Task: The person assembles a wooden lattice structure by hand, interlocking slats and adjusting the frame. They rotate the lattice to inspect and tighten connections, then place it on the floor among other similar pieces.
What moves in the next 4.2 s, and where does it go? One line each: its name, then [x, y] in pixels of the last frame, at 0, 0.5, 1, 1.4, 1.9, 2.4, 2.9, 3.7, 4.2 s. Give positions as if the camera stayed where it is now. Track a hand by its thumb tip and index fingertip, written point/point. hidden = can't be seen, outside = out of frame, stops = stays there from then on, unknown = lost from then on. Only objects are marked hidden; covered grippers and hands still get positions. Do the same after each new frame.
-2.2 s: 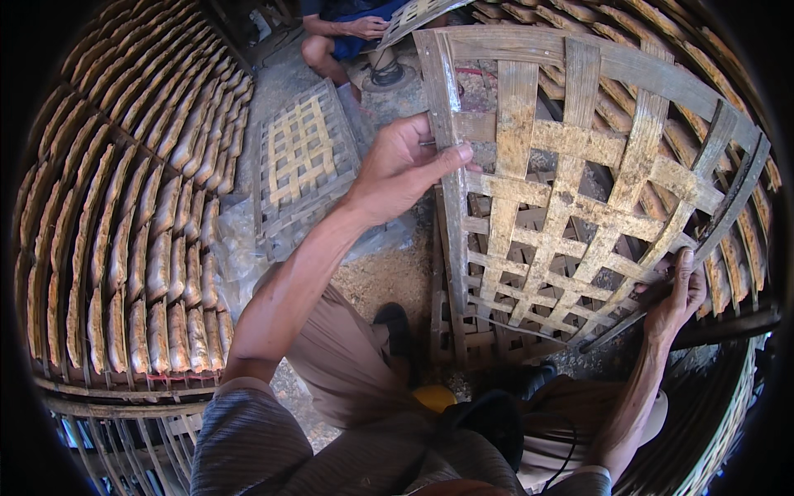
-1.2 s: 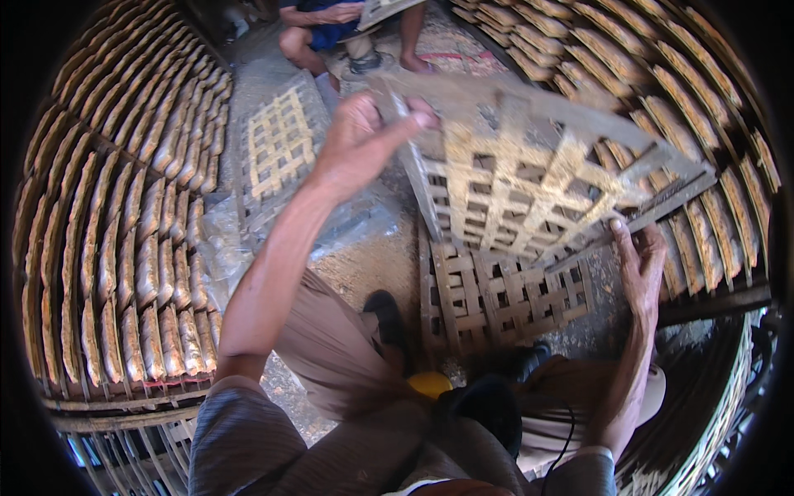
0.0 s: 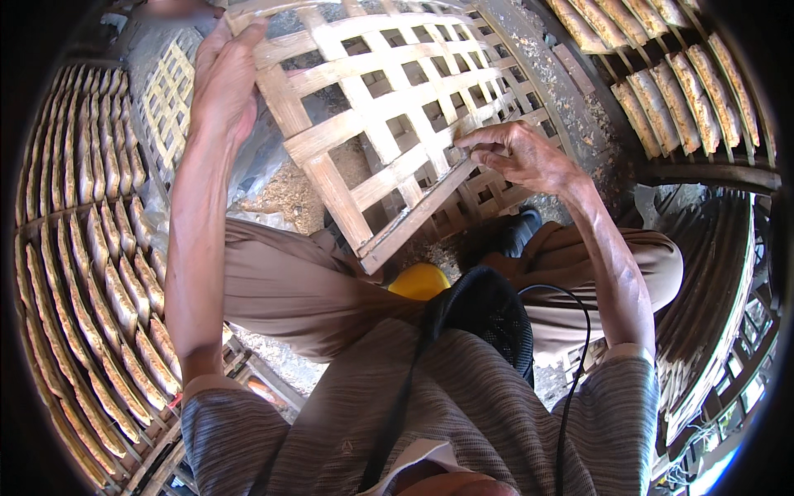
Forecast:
woven bamboo lattice tray: [391, 112] [418, 91] [411, 92] [417, 90] [413, 94] [397, 94] [408, 84] [404, 96] [414, 90]
left hand: [261, 16]/[272, 5] [277, 10]/outside [285, 1]/outside outside outside outside outside outside outside
right hand: [480, 160]/[459, 144] [478, 157]/[463, 151] [470, 157]/[450, 150] [465, 153]/[456, 154] [467, 157]/[448, 148] [467, 155]/[471, 160] [414, 182]/[411, 181] [395, 204]/[377, 196] [400, 205]/[382, 195]

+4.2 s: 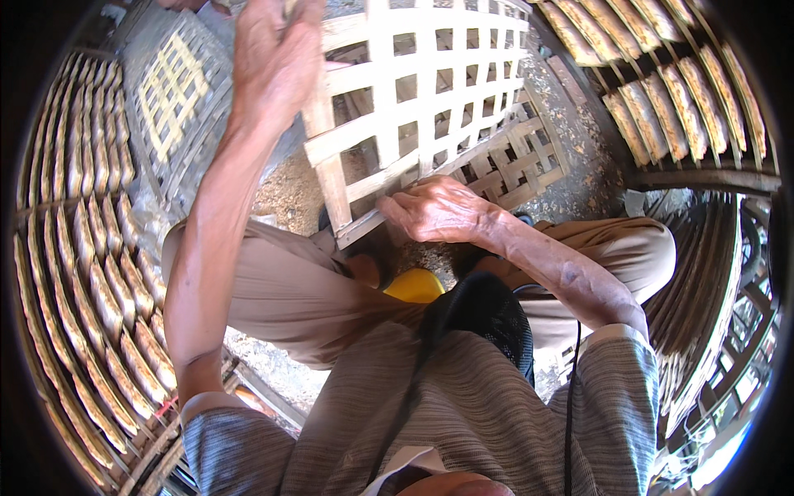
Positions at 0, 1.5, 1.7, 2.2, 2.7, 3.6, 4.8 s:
woven bamboo lattice tray: [424, 93] [393, 61] [390, 42] outside [475, 101] [445, 137] [445, 137]
translucent plastic sheet: hidden hidden hidden hidden [184, 250] [225, 266] [162, 270]
left hand: outside outside outside [322, 8]/outside [168, 249]/[174, 247] [214, 292]/[220, 278] [156, 276]/[132, 267]
right hand: [404, 206]/[386, 197] [497, 125]/[493, 91] [530, 116]/[521, 74] [641, 54]/[614, 51] [540, 86]/[539, 90] [467, 124]/[469, 118] [126, 280]/[147, 256]

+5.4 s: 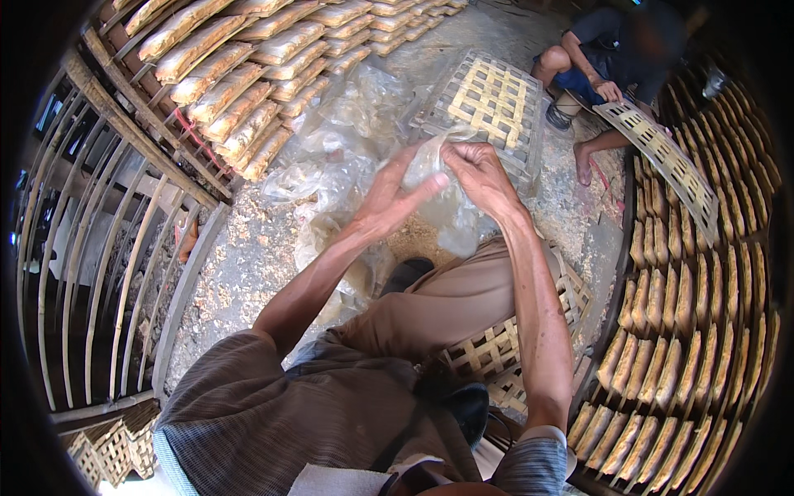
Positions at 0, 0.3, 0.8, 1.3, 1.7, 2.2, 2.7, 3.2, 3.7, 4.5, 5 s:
woven bamboo lattice tray: [506, 337] [506, 337] [506, 337] [506, 337] [506, 337] [506, 337] [506, 337] [501, 314] [586, 302] [558, 59] [457, 63]
translucent plastic sheet: [444, 192] [434, 178] [449, 151] [462, 168] [455, 90] [482, 118] [495, 125] [486, 119] [466, 145] stops
left hand: [442, 176]/[428, 148] [371, 149]/[384, 138] [355, 117]/[365, 99] [362, 126]/[370, 119] outside [506, 131]/[493, 101] [477, 130]/[483, 125] [482, 117]/[485, 99] [506, 165]/[512, 163] [408, 36]/[413, 54] [370, 76]/[367, 88]
right hand: [438, 149]/[431, 159] [486, 144]/[494, 170] [562, 130]/[557, 144] [566, 192]/[565, 208] [507, 144]/[502, 150] [510, 159]/[509, 166] [521, 316]/[537, 324] [506, 364]/[509, 373] [595, 360]/[599, 359] [672, 119]/[669, 113] [585, 274]/[574, 272]

